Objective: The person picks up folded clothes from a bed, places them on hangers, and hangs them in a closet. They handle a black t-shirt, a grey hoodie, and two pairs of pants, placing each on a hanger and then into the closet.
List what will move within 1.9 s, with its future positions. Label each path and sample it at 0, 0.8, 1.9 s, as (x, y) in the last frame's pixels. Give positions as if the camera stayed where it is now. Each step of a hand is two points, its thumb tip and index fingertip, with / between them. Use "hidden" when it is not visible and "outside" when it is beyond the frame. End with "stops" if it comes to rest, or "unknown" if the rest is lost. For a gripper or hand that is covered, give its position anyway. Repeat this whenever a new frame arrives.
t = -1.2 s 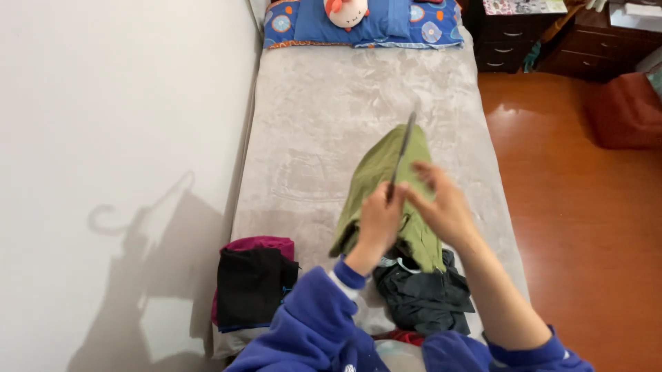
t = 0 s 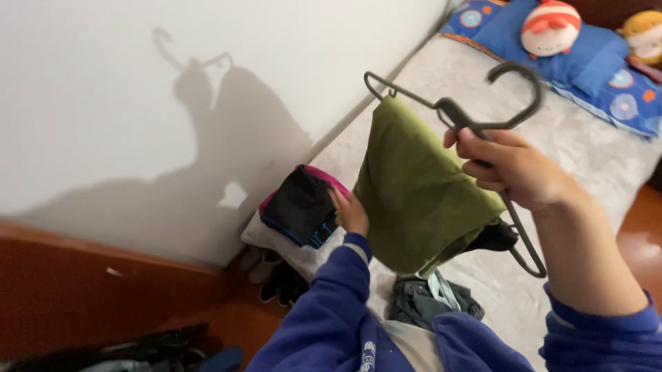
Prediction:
olive green pants: (419, 191) outside outside
dark plastic hanger: (465, 126) outside outside
left hand: (351, 198)/(337, 189) outside outside
right hand: (464, 136)/(447, 151) outside outside

